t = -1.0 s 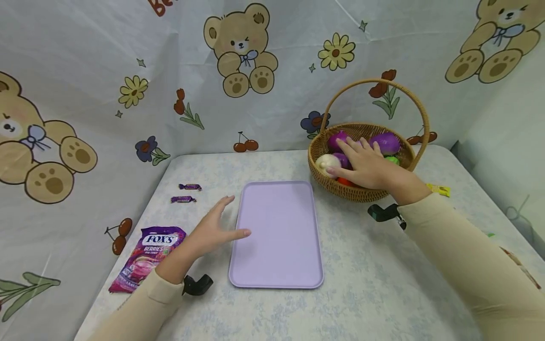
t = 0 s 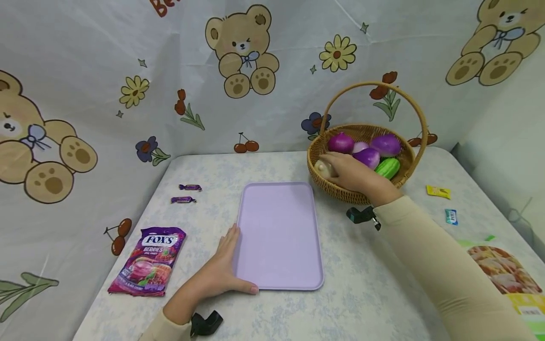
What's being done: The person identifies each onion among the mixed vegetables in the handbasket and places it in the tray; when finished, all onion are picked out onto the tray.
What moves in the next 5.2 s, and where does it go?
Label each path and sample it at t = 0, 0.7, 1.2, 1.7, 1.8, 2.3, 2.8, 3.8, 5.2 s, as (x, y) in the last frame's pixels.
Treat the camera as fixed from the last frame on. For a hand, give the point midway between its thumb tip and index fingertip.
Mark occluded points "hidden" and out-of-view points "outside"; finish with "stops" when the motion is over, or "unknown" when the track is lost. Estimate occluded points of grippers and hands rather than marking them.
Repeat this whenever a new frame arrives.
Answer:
white onion: (324, 169) (316, 170) (298, 248) (304, 262) stops
right hand: (326, 167) (318, 174) (300, 253) (307, 265) (306, 265) (300, 246) (324, 170) (357, 135) (356, 156)

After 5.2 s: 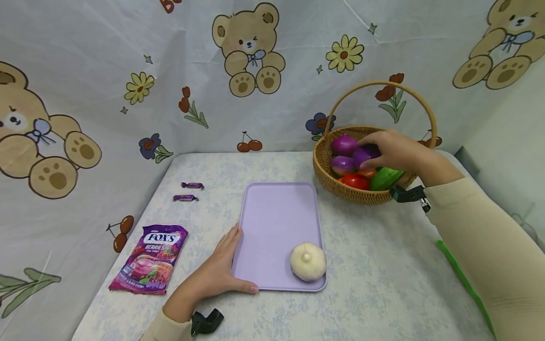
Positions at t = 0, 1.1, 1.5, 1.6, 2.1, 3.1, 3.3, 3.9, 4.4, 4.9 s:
deep purple onion: (366, 157) (305, 212) (303, 226) stops
right hand: (362, 158) (303, 216) (301, 227) (302, 227) (310, 190) (349, 125) (347, 130) (340, 142) stops

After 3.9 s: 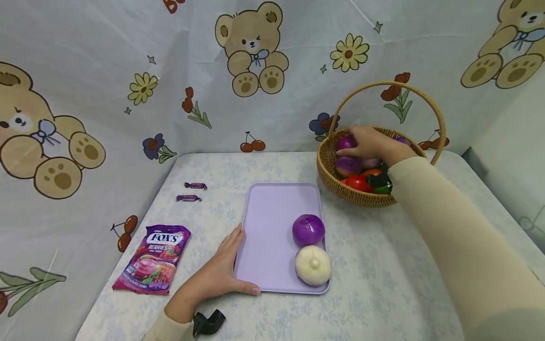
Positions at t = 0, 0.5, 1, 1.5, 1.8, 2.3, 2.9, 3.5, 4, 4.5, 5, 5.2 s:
magenta onion: (346, 145) (347, 145) (348, 143) (326, 152) (307, 167) (300, 201) (304, 204) stops
deep purple onion: (401, 142) (401, 142) (401, 142) (401, 142) (401, 142) (401, 142) (401, 142) (401, 142) (401, 142) (392, 145) stops
right hand: (344, 143) (349, 143) (348, 142) (328, 154) (309, 170) (300, 204) (303, 205) (298, 201) (314, 163) (364, 130) (381, 140) (385, 145)

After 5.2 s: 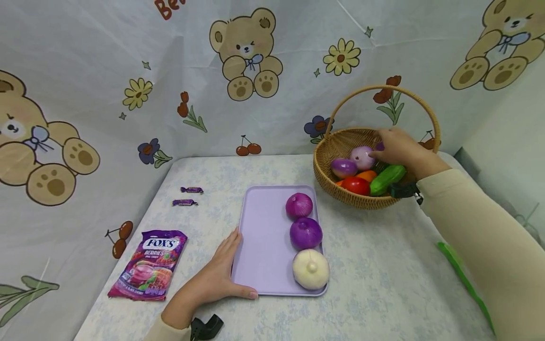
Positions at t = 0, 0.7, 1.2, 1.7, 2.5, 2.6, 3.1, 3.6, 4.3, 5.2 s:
deep purple onion: (381, 147) (377, 142) (350, 141) (293, 190) (269, 253) (269, 258) (272, 269) stops
right hand: (378, 146) (375, 142) (347, 144) (292, 195) (269, 260) (269, 265) (270, 277) (269, 253) (327, 141) (338, 156)

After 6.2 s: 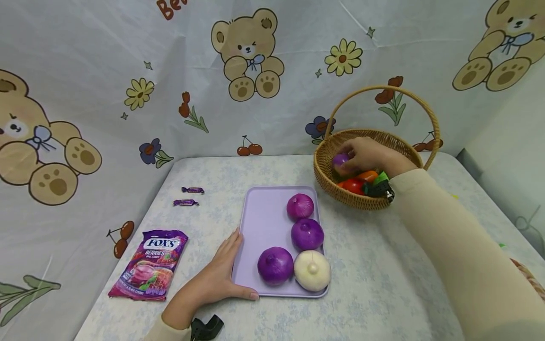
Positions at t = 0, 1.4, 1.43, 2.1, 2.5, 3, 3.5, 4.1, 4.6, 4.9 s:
flat purple and white onion: (342, 162) (271, 210) (271, 212) (271, 235) stops
right hand: (342, 162) (271, 214) (271, 216) (271, 237) (271, 230) (279, 205) (329, 147) (354, 137) (360, 150) (361, 154)

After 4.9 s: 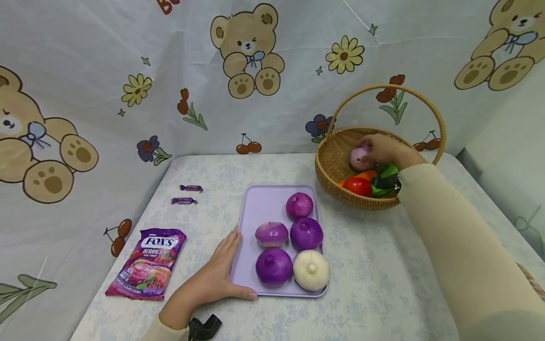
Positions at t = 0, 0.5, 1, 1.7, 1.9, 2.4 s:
pale lilac onion: (363, 158) (358, 155) (330, 152) (274, 197) (270, 204) (270, 207)
right hand: (362, 154) (358, 150) (335, 148) (273, 195) (269, 200) (271, 200)

